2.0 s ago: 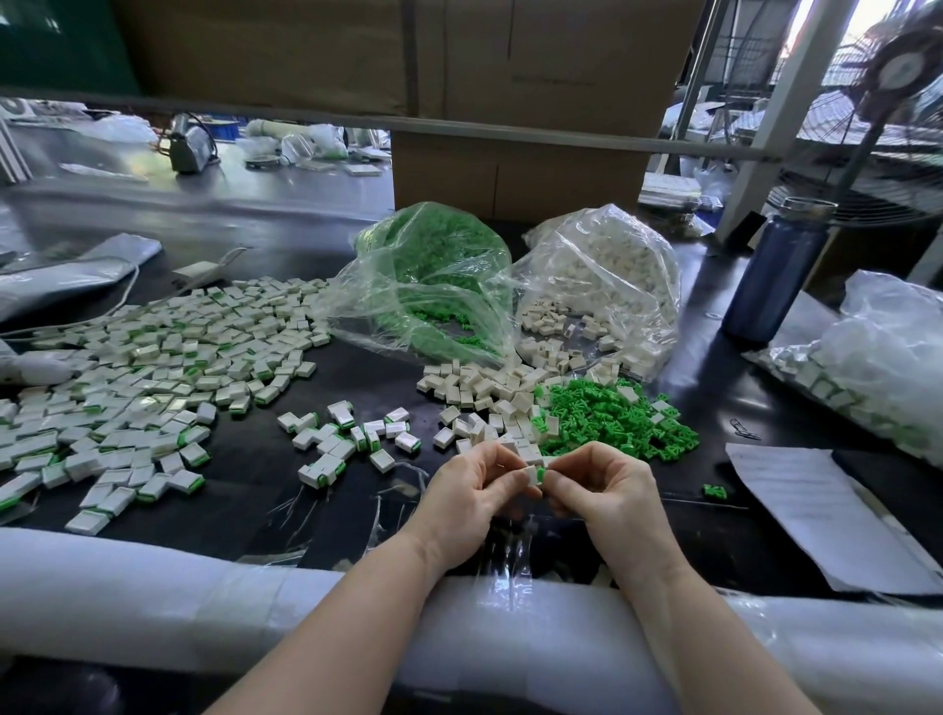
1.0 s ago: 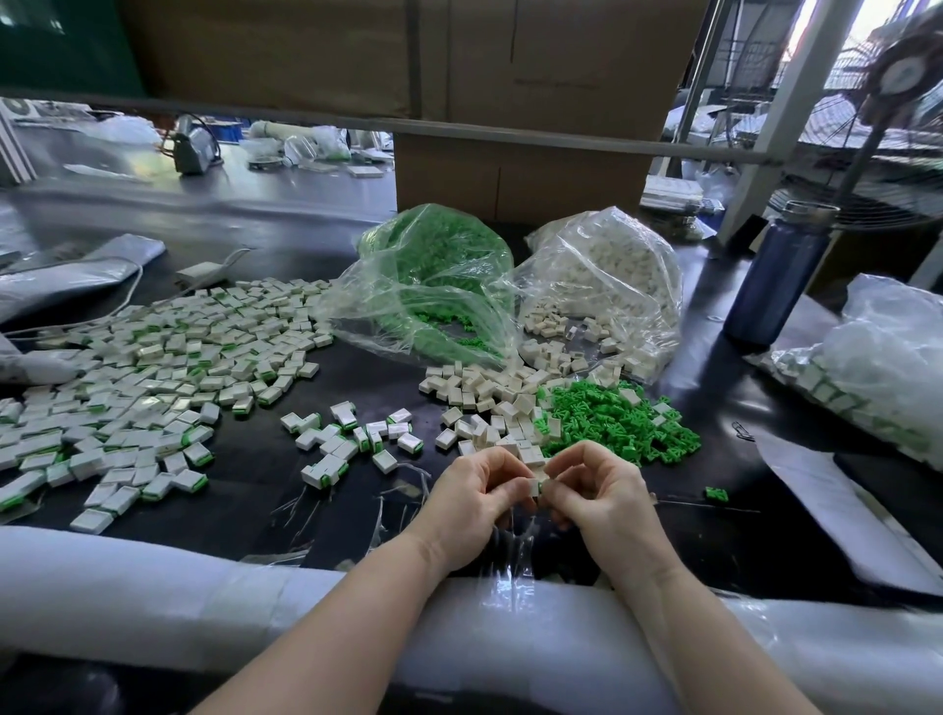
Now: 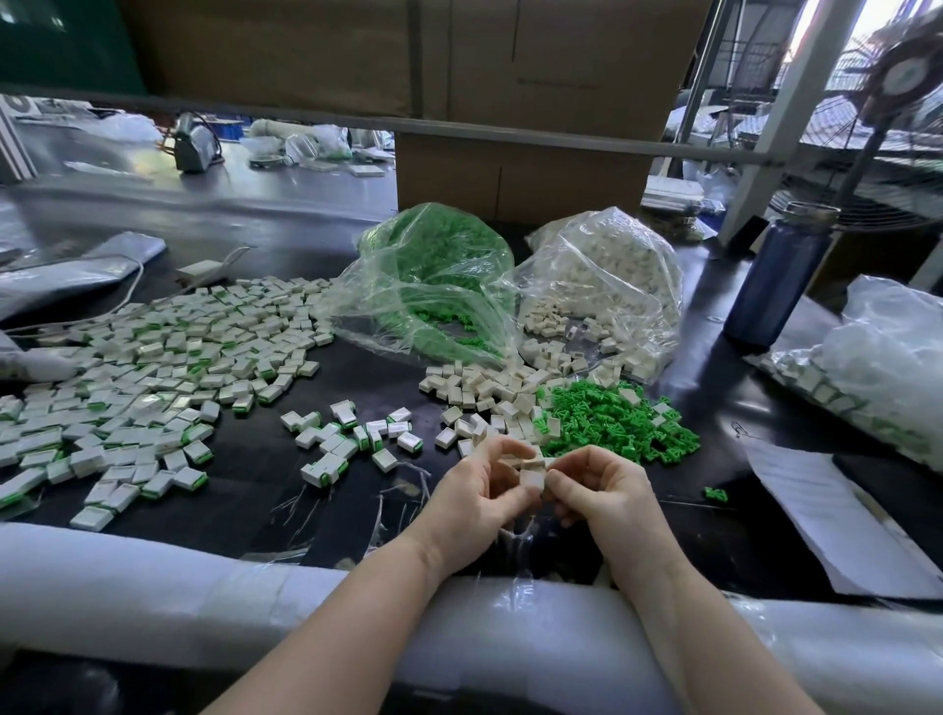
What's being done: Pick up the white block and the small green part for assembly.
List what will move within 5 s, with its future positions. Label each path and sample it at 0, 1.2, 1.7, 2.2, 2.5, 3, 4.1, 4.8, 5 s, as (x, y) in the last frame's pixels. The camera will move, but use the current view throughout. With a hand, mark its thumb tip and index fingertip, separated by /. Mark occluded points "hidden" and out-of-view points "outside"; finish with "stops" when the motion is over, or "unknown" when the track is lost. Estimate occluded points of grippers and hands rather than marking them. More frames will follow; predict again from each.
left hand: (536, 487)/(542, 465) (530, 487)/(535, 487) (537, 479)/(545, 476) (530, 488)/(542, 484) (536, 482)/(549, 474) (536, 490)/(555, 478) (533, 501)/(552, 493) (538, 507)/(552, 496) (538, 508)/(552, 499)
right hand: (540, 477)/(544, 477) (532, 484)/(538, 504) (531, 478)/(539, 487) (528, 482)/(531, 491) (534, 462)/(519, 474) (523, 481)/(507, 482) (525, 478)/(514, 504) (530, 482)/(511, 498) (520, 484)/(511, 500)

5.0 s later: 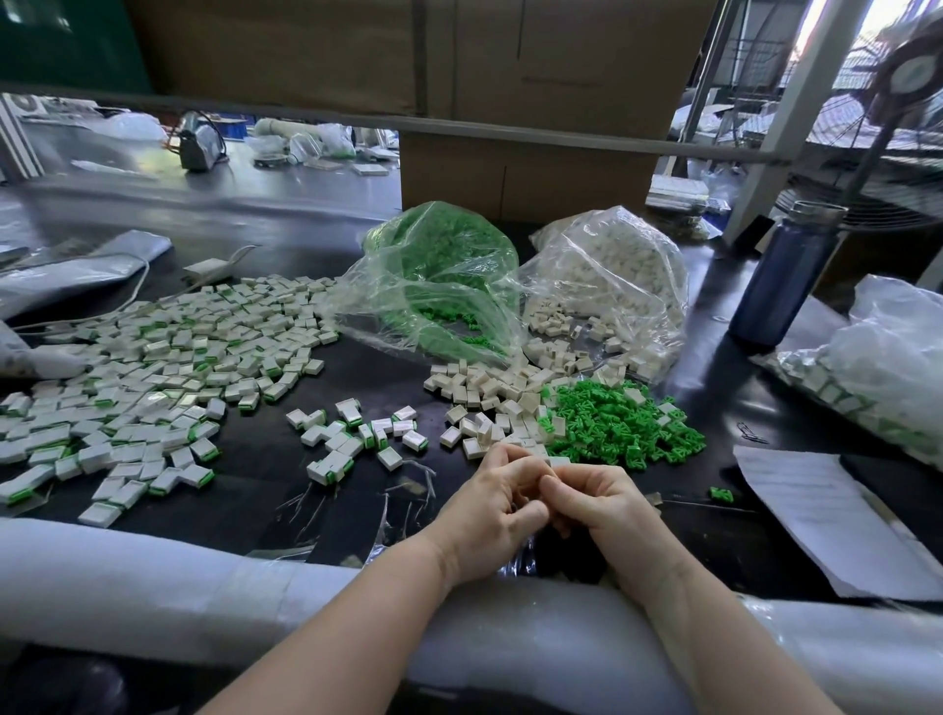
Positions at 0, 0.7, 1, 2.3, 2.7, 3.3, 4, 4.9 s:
left hand: (544, 507)/(558, 499) (546, 508)/(556, 500) (543, 504)/(556, 498) (540, 483)/(552, 476) (541, 481)/(546, 469) (540, 482)/(546, 469) (550, 498)/(545, 483) (554, 504)/(543, 491)
right hand: (527, 484)/(517, 499) (536, 485)/(517, 500) (525, 481)/(517, 498) (544, 473)/(536, 462) (535, 480)/(536, 480) (537, 480)/(536, 478) (542, 485)/(533, 487) (543, 485)/(534, 487)

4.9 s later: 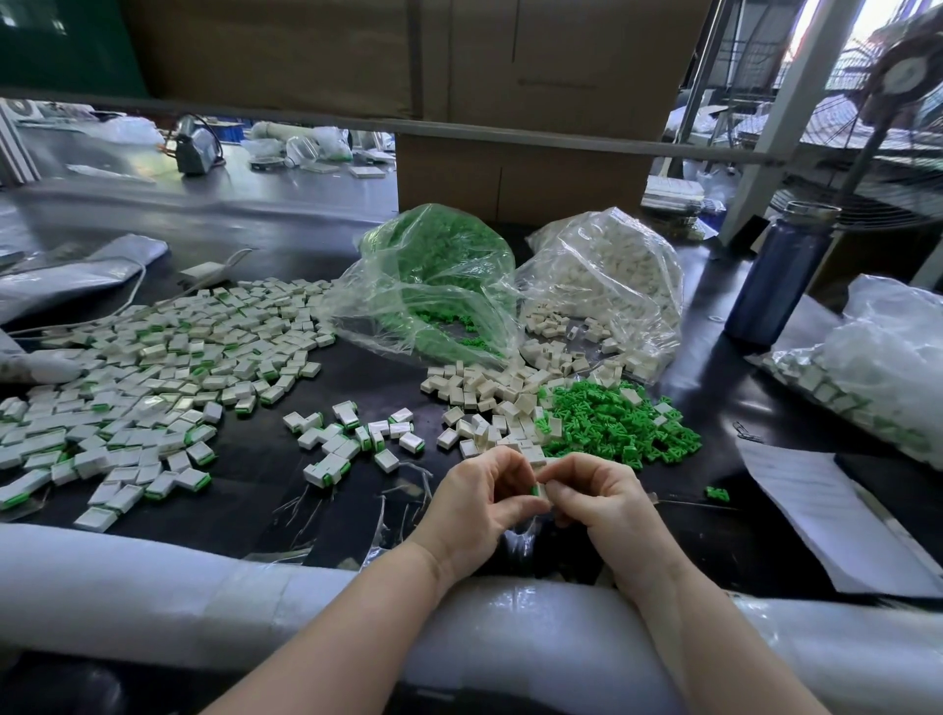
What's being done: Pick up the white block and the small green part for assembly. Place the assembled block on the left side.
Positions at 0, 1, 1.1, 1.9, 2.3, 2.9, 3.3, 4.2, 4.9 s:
white plastic block: (538, 491) (404, 436) (402, 432) stops
white plastic block: hidden hidden hidden hidden (516, 477) (519, 481) (510, 481) (532, 499) (523, 474)
left hand: (550, 504)/(539, 491) (453, 446)/(432, 416) (453, 451)/(427, 426) (494, 456)/(476, 412) (488, 467)/(504, 421) (512, 468)/(519, 453) (506, 460)/(505, 449) (538, 507)/(547, 478) (530, 479)/(531, 472)
right hand: (539, 485)/(530, 487) (615, 459)/(607, 447) (614, 465)/(607, 446) (616, 472)/(605, 450) (608, 473)/(602, 439) (565, 464)/(563, 448) (601, 479)/(572, 446) (576, 471)/(578, 468) (535, 494)/(540, 492)

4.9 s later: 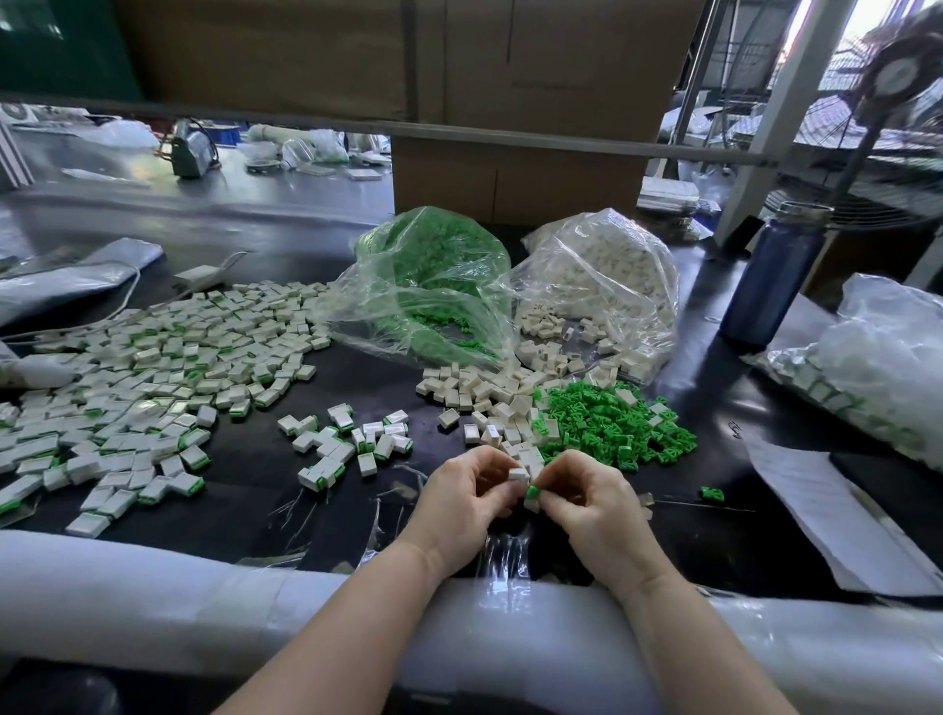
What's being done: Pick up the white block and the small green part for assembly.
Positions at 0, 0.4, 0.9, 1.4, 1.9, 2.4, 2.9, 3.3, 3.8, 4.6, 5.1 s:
white plastic block: (519, 476) (523, 478) (530, 471) (530, 482) (532, 495) (533, 501) (532, 490) (527, 477) (527, 500) (529, 483) (529, 501)
small green clip: (532, 494) (542, 475) (546, 468) (536, 481) (536, 491) (539, 501) (538, 489) (538, 479) (533, 496) (537, 482) (532, 500)
left hand: (525, 481)/(526, 474) (528, 484)/(536, 471) (523, 469)/(524, 468) (528, 478)/(531, 479) (527, 492)/(538, 491) (532, 499)/(542, 498) (531, 482)/(545, 477) (528, 474)/(533, 474) (526, 490)/(532, 488) (528, 477)/(534, 477) (531, 492)/(535, 497)
right hand: (531, 496)/(535, 493) (541, 476)/(534, 463) (543, 474)/(537, 461) (533, 482)/(527, 475) (534, 505)/(536, 489) (534, 513)/(538, 498) (534, 494)/(540, 484) (536, 483)/(534, 487) (527, 498)/(536, 512) (533, 481)/(534, 486) (528, 497)/(534, 509)

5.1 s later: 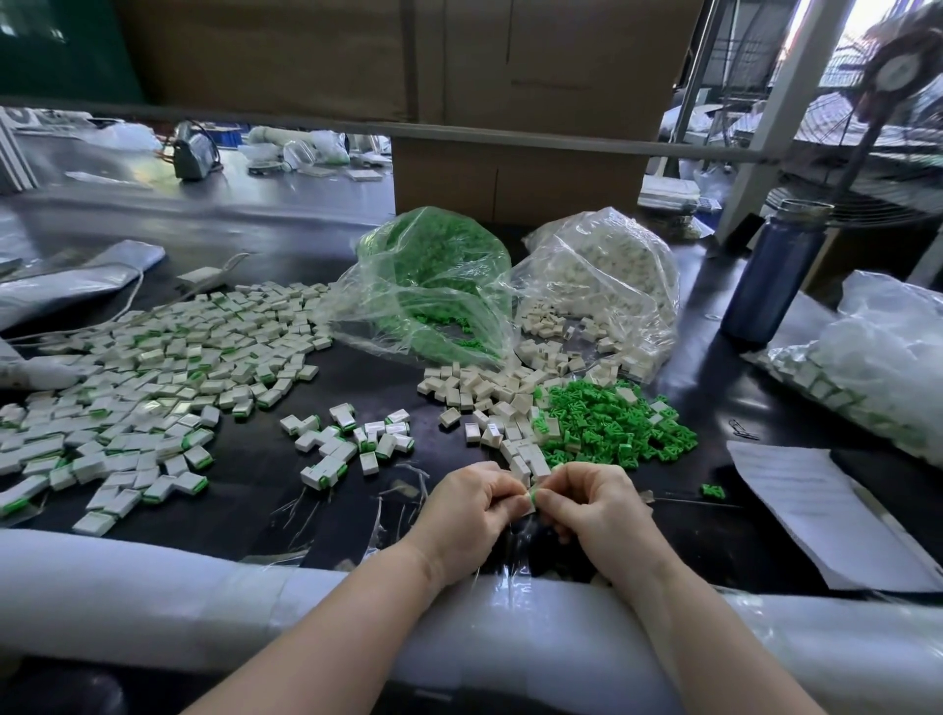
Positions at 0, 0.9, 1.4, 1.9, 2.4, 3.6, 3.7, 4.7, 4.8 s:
white plastic block: (529, 498) (531, 476) (526, 481) (528, 486) (519, 486) hidden hidden hidden hidden
small green clip: (532, 497) (537, 476) (530, 479) (534, 484) (525, 486) hidden hidden hidden hidden
left hand: (531, 489)/(535, 494) (527, 473)/(533, 462) (527, 479)/(536, 470) (532, 487)/(541, 478) (523, 489)/(533, 478) (544, 504)/(554, 494) (543, 508)/(554, 495) (544, 511)/(552, 507) (546, 513)/(552, 507)
right hand: (528, 494)/(534, 506) (537, 476)/(539, 478) (528, 478)/(533, 489) (530, 483)/(536, 493) (522, 490)/(530, 493) (518, 485)/(506, 498) (521, 488)/(508, 498) (523, 492)/(515, 507) (523, 492)/(516, 507)

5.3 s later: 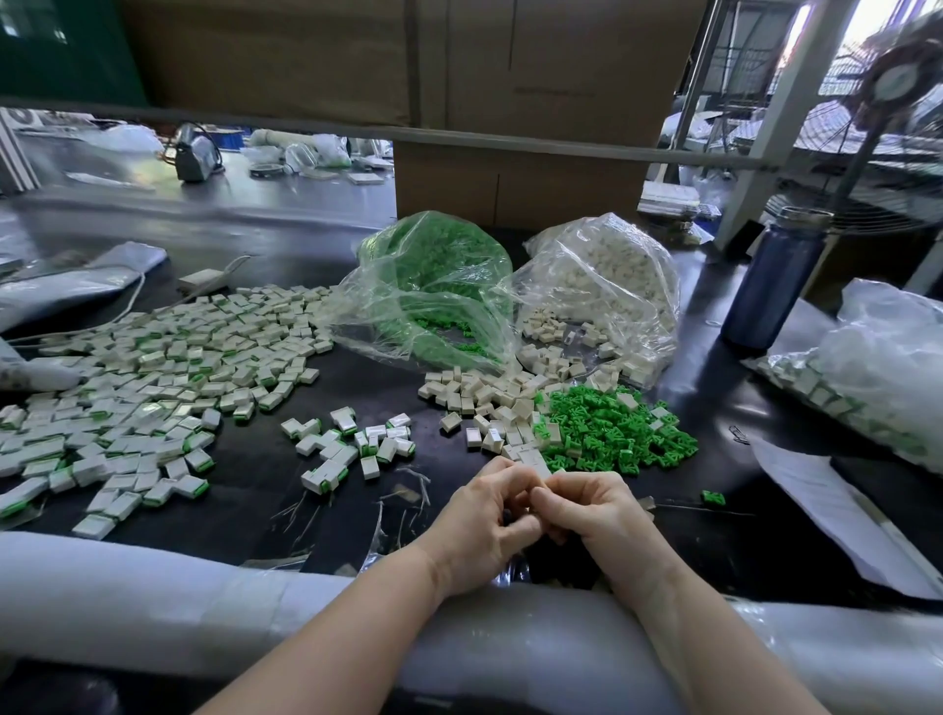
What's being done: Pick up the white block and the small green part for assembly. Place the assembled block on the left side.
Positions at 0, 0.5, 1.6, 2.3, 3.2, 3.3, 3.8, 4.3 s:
white plastic block: hidden hidden (446, 448) (408, 450) stops
small green clip: hidden hidden (458, 445) (418, 455) stops
white plastic block: (532, 506) (532, 506) (532, 506) (532, 506) (530, 511) (531, 513) (525, 482) (517, 486)
left hand: (541, 516)/(551, 510) (540, 511)/(553, 505) (455, 447)/(461, 426) (496, 468)/(497, 443) (537, 493)/(533, 478) (539, 496)/(532, 484) (525, 482)/(533, 467) (524, 492)/(531, 474)
right hand: (523, 495)/(517, 512) (522, 488)/(515, 509) (578, 461)/(576, 467) (599, 491)/(552, 446) (570, 480)/(580, 470) (574, 482)/(585, 473) (542, 480)/(557, 475) (544, 478)/(553, 475)

